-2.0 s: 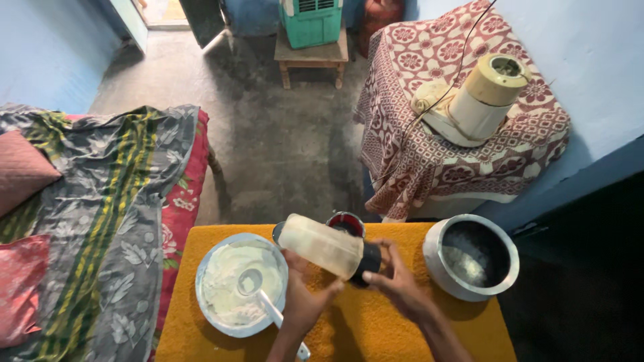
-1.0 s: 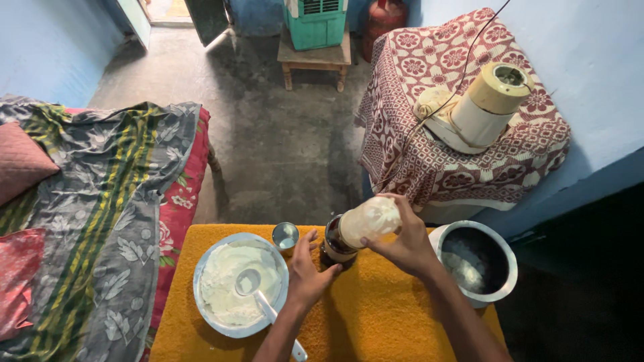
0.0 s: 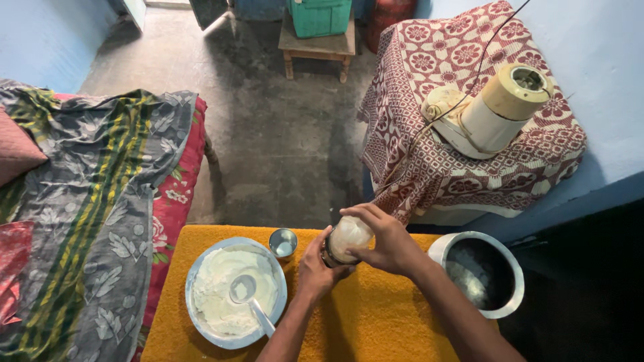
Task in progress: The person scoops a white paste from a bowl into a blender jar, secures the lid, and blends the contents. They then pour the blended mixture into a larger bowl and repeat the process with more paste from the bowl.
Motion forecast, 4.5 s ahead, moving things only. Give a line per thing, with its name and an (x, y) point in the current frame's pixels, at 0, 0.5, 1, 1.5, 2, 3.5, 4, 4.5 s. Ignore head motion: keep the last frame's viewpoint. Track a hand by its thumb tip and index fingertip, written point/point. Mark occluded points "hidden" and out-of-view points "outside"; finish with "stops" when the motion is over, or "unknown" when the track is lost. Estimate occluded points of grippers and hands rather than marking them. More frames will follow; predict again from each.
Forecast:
left hand: (354, 268)/(329, 226) (355, 268)/(328, 227) (352, 274)/(306, 243) (338, 269)/(331, 250) (355, 271)/(327, 248) (342, 266)/(323, 240) (343, 259)/(330, 228) (344, 259)/(329, 230)

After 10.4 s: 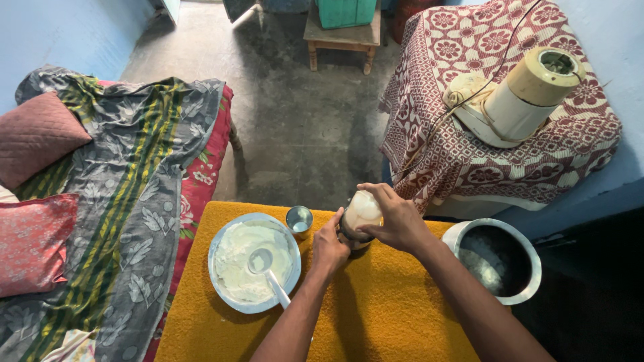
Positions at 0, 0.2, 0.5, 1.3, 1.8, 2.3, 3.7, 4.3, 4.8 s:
left hand: (356, 239)/(341, 206) (356, 240)/(341, 206) (360, 242)/(341, 206) (355, 238)/(341, 205) (359, 243)/(341, 206) (359, 240)/(341, 206) (357, 243)/(340, 206) (356, 241)/(340, 206) (329, 233)/(333, 236)

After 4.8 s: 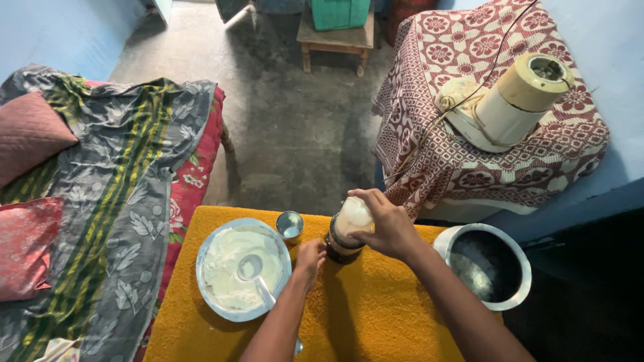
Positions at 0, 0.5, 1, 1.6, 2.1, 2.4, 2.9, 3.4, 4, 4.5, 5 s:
translucent plastic blender jar: (352, 220) (351, 219) (352, 218) (352, 218) (360, 217) (390, 225) (375, 271) (379, 265) (376, 276) (386, 265) (380, 272)
black blender blade lid: hidden hidden hidden hidden (344, 237) (337, 221) (381, 233) (376, 230) stops
left hand: (322, 238)/(326, 240) (317, 239)/(320, 241) (324, 227)/(343, 232) (330, 228)/(337, 226) (332, 224)/(335, 230) (321, 226)/(341, 225) (403, 252)/(384, 208) (400, 239)/(371, 206) (398, 244)/(375, 211) stops
right hand: (350, 236)/(352, 192) (349, 234)/(351, 191) (350, 236)/(351, 192) (350, 234)/(349, 192) (359, 235)/(362, 192) (396, 249)/(418, 210) (363, 282)/(373, 240) (353, 263)/(368, 237) (364, 285)/(373, 240) (364, 280)/(385, 242) (361, 282)/(375, 238)

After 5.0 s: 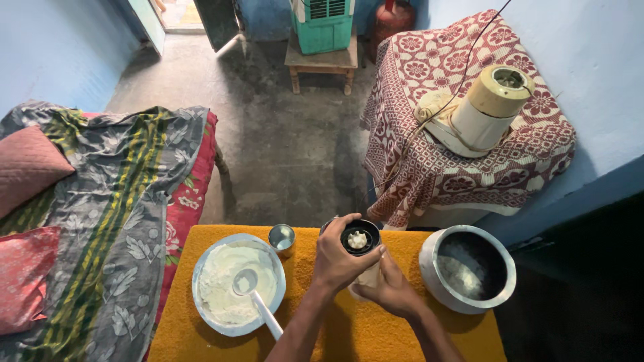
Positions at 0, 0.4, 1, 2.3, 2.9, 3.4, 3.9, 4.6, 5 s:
translucent plastic blender jar: (366, 276) (366, 276) (364, 271) (373, 266) (392, 273) (470, 290) (491, 280) (457, 270) (442, 284)
black blender blade lid: (359, 238) (357, 238) (355, 236) (336, 245) (359, 251) (396, 268) (414, 268) (361, 280) (342, 303)
left hand: (381, 248)/(359, 217) (380, 248)/(357, 216) (378, 246)/(354, 214) (314, 235)/(339, 224) (335, 245)/(353, 232) (372, 254)/(400, 252) (392, 252)/(419, 258) (344, 267)/(362, 264) (351, 305)/(322, 294)
right hand: (348, 286)/(360, 243) (350, 285)/(361, 243) (348, 282)/(361, 247) (355, 285)/(375, 251) (375, 293)/(392, 259) (452, 306)/(481, 263) (482, 294)/(484, 267) (444, 287)/(452, 255) (427, 307)/(441, 260)

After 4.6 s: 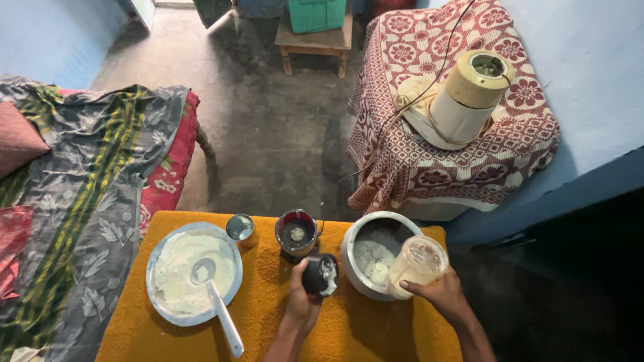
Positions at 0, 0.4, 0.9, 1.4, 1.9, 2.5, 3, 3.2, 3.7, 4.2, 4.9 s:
translucent plastic blender jar: (417, 266) (397, 281) (355, 304) (322, 302) (210, 265) (193, 254) (187, 260) (201, 256) (327, 235) (392, 221) (379, 221)
black blender blade lid: (320, 275) (306, 296) (298, 313) stops
small steel cup: (240, 230) (240, 230) (240, 230) (240, 230) (240, 230) (240, 231) (229, 224) (233, 213) (383, 215) (442, 210) (428, 222)
left hand: (302, 262)/(321, 259) (312, 298)/(287, 286) (311, 326)/(287, 292) (315, 327)/(295, 280) (232, 272)/(200, 243) (212, 263)/(184, 235) (208, 268)/(180, 239) (222, 266)/(193, 234) (343, 257)/(321, 208) (406, 240)/(388, 194) (397, 244)/(378, 194)
right hand: (402, 284)/(414, 251) (380, 304)/(400, 256) (339, 329)/(353, 285) (307, 324)/(321, 277) (246, 267)/(259, 228) (238, 244)/(254, 219) (226, 237)/(247, 210) (230, 230)/(255, 197) (372, 234)/(409, 197) (429, 230)/(463, 193) (414, 239)/(445, 209)

